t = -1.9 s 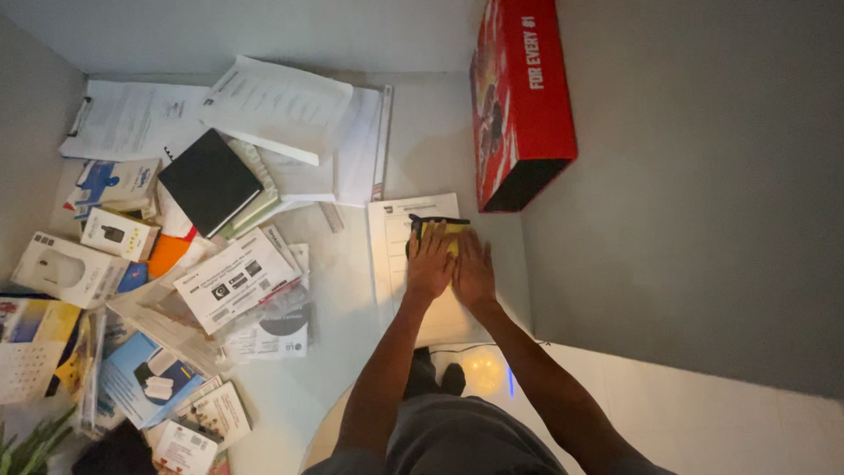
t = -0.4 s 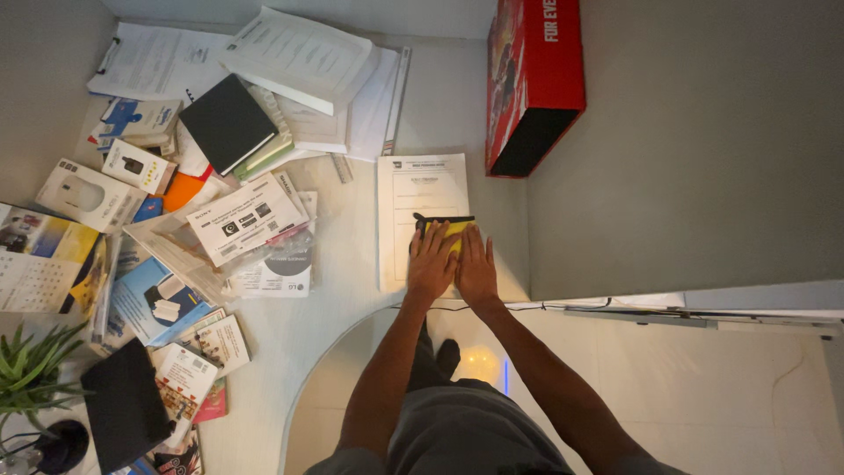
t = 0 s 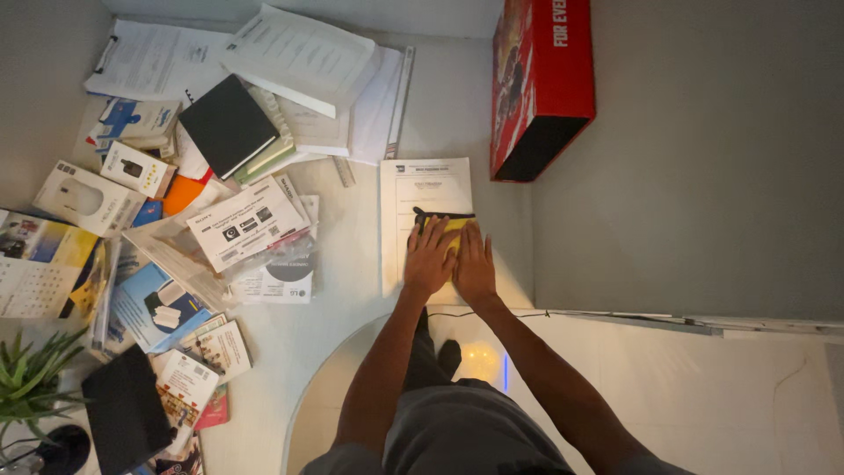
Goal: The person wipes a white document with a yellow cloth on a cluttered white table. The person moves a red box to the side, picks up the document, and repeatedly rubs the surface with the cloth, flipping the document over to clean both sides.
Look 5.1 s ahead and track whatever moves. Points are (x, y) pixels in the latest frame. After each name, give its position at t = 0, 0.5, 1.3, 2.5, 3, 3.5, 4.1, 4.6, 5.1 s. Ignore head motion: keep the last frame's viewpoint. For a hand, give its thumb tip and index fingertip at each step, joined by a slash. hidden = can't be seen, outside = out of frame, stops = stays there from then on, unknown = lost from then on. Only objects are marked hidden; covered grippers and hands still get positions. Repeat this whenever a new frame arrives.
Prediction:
yellow cloth with black trim: (443, 237) (435, 205) (433, 192) (430, 246) (425, 252) (416, 251) (392, 250) (383, 232) (386, 202)
left hand: (453, 253)/(456, 229) (445, 218)/(447, 196) (444, 202)/(446, 181) (441, 257)/(443, 234) (436, 264)/(439, 240) (428, 263)/(428, 240) (404, 262)/(404, 239) (396, 241)/(394, 218) (397, 212)/(396, 190)
right hand: (454, 254)/(466, 228) (445, 221)/(456, 197) (445, 209)/(455, 185) (443, 261)/(452, 235) (438, 265)/(447, 239) (431, 263)/(437, 237) (408, 262)/(413, 234) (398, 243)/(404, 218) (399, 216)/(405, 192)

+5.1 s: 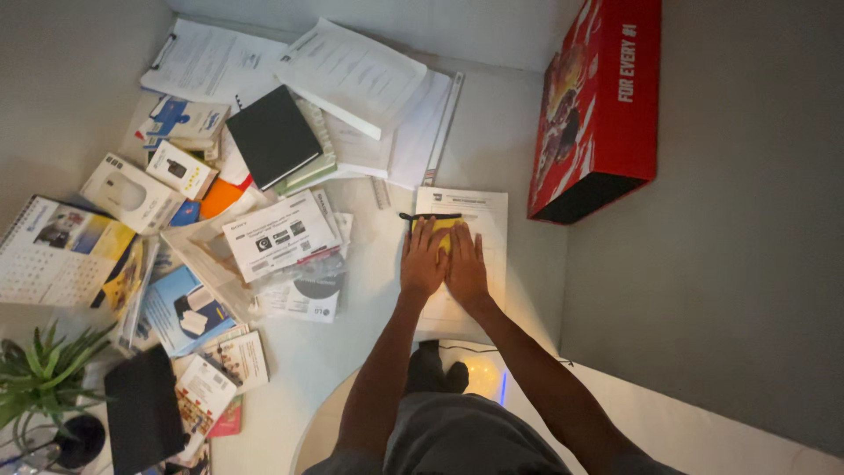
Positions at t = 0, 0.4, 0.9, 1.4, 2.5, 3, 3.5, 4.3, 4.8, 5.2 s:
yellow cloth with black trim: (433, 239) (438, 222) (457, 226) (474, 252) (446, 289) (422, 291) (417, 277) (431, 216) (453, 207) (465, 220)
left hand: (443, 251)/(445, 228) (449, 234)/(451, 211) (469, 240)/(473, 213) (485, 269)/(491, 240) (458, 304)/(462, 279) (434, 303)/(436, 278) (430, 288)/(430, 262) (441, 228)/(443, 204) (465, 223)/(469, 197) (474, 234)/(482, 211)
right hand: (444, 254)/(453, 230) (450, 237)/(459, 214) (468, 243)/(479, 218) (483, 269)/(496, 245) (459, 302)/(469, 277) (436, 303)/(444, 277) (429, 291)/(439, 264) (441, 231)/(452, 207) (462, 225)/(476, 203) (475, 240)/(488, 216)

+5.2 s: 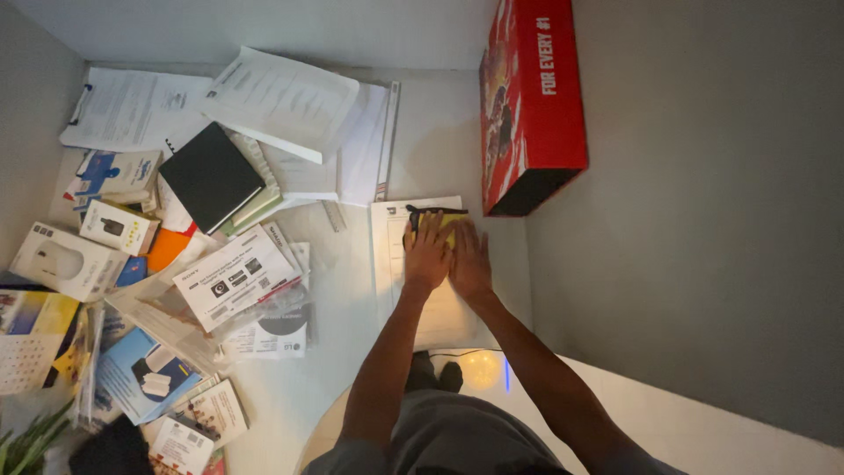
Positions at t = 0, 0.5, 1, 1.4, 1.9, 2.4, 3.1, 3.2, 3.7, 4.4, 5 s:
yellow cloth with black trim: (437, 234) (436, 269) (434, 301) (415, 313) (397, 306) (386, 270) (384, 230) (383, 225) (376, 214) (374, 250) (387, 288)
left hand: (449, 247)/(451, 223) (451, 284)/(452, 257) (448, 315)/(448, 289) (429, 326)/(428, 301) (410, 319)/(408, 293) (397, 282)/(397, 256) (386, 237)/(384, 213) (384, 229)/(375, 204) (376, 216)/(358, 195) (376, 254)/(359, 236) (388, 293)/(369, 276)
right hand: (450, 252)/(459, 225) (449, 284)/(459, 258) (449, 315)/(455, 287) (432, 326)/(436, 296) (415, 322)/(417, 291) (401, 285)/(406, 257) (393, 247)/(398, 224) (392, 245)/(395, 220) (386, 245)/(389, 216) (390, 282)/(399, 251) (412, 321)/(416, 289)

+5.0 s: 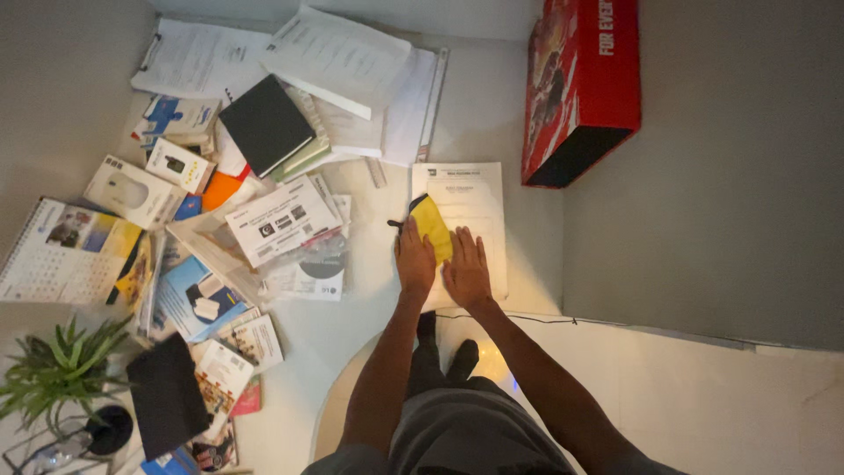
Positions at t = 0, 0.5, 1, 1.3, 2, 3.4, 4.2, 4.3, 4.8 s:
yellow cloth with black trim: (426, 232) (429, 261) (459, 261) (488, 242) (418, 237) (378, 272) stops
thick white document: (459, 232) (459, 232) (459, 232) (459, 232) (459, 232) (459, 232) (463, 228) (460, 227) (437, 213)
left hand: (427, 237)/(410, 218) (430, 258)/(411, 236) (463, 266)/(450, 236) (488, 255)/(479, 224) (423, 239)/(411, 219) (429, 250)/(413, 225) (441, 206)/(418, 209) (440, 208)/(416, 207) (437, 197)/(412, 161)
right hand: (447, 263)/(455, 233) (449, 282)/(461, 251) (477, 272)/(485, 250) (494, 255)/(515, 232) (434, 267)/(449, 234) (468, 257)/(480, 230) (471, 237)/(516, 220) (468, 234)/(514, 219) (412, 251)/(441, 205)

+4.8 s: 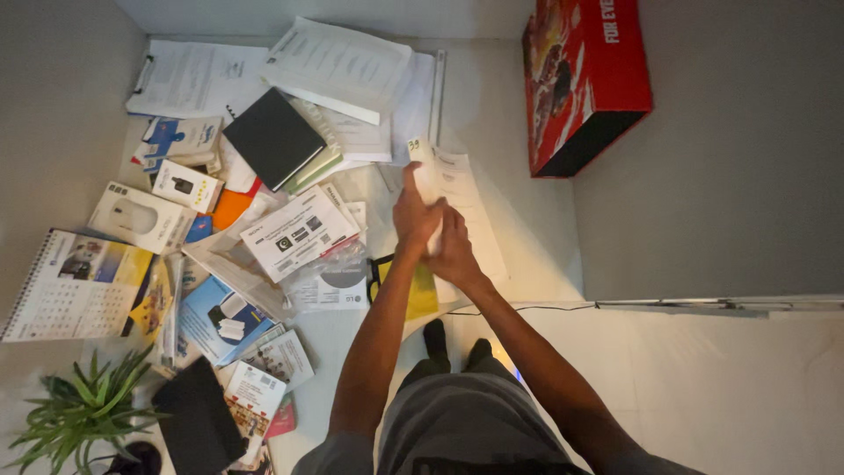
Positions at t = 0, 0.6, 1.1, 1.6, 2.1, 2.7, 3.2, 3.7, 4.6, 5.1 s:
yellow cloth with black trim: (404, 286) (404, 286) (404, 286) (404, 286) (404, 286) (404, 286) (380, 309) (374, 311) (456, 257) (470, 237)
thick white document: (444, 215) (474, 200) (470, 209) (464, 228) (475, 233) (478, 238) (480, 206) stops
left hand: (443, 198)/(415, 164) (465, 196)/(462, 170) (439, 206)/(430, 198) (438, 219)/(414, 200) (455, 229)/(421, 207) (448, 242)/(425, 218) (385, 285)/(372, 264) (382, 306)/(354, 298) (481, 260)/(478, 235) (481, 241)/(473, 212)
right hand: (421, 256)/(447, 206) (477, 226)/(482, 190) (499, 231)/(492, 201) (493, 242)/(504, 211) (495, 246)/(511, 222) (495, 260)/(527, 230) (420, 289)/(409, 262) (410, 286)/(399, 256) (496, 246)/(487, 228) (490, 228)/(492, 203)

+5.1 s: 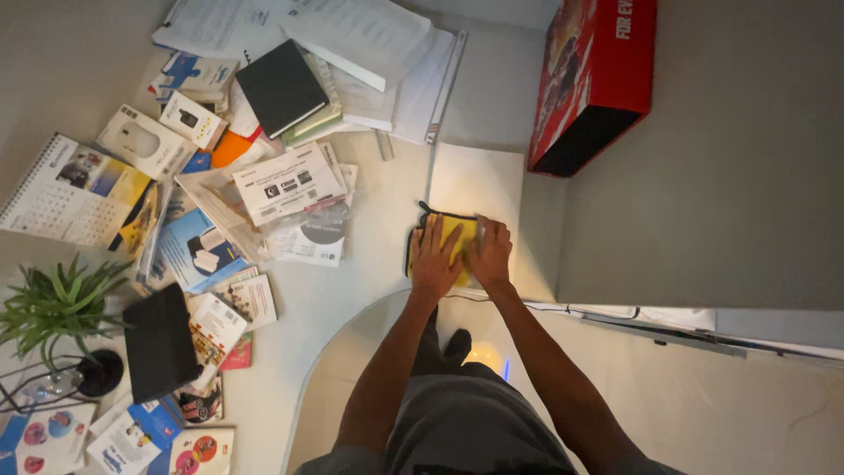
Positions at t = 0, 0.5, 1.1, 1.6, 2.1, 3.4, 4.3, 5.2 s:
yellow cloth with black trim: (443, 247) (458, 193) (464, 145) (467, 143) (454, 165) (454, 250) (469, 203) (476, 142)
left hand: (462, 254)/(459, 223) (474, 205)/(474, 176) (481, 163)/(484, 135) (484, 158)/(487, 134) (471, 174)/(466, 148) (474, 253)/(476, 231) (492, 213)/(493, 185) (498, 156)/(498, 130)
right hand: (475, 242)/(480, 217) (484, 198)/(495, 171) (487, 163)/(498, 138) (490, 157)/(499, 137) (481, 194)/(483, 168) (486, 244)/(489, 221) (494, 212)/(499, 186) (499, 161)/(508, 135)

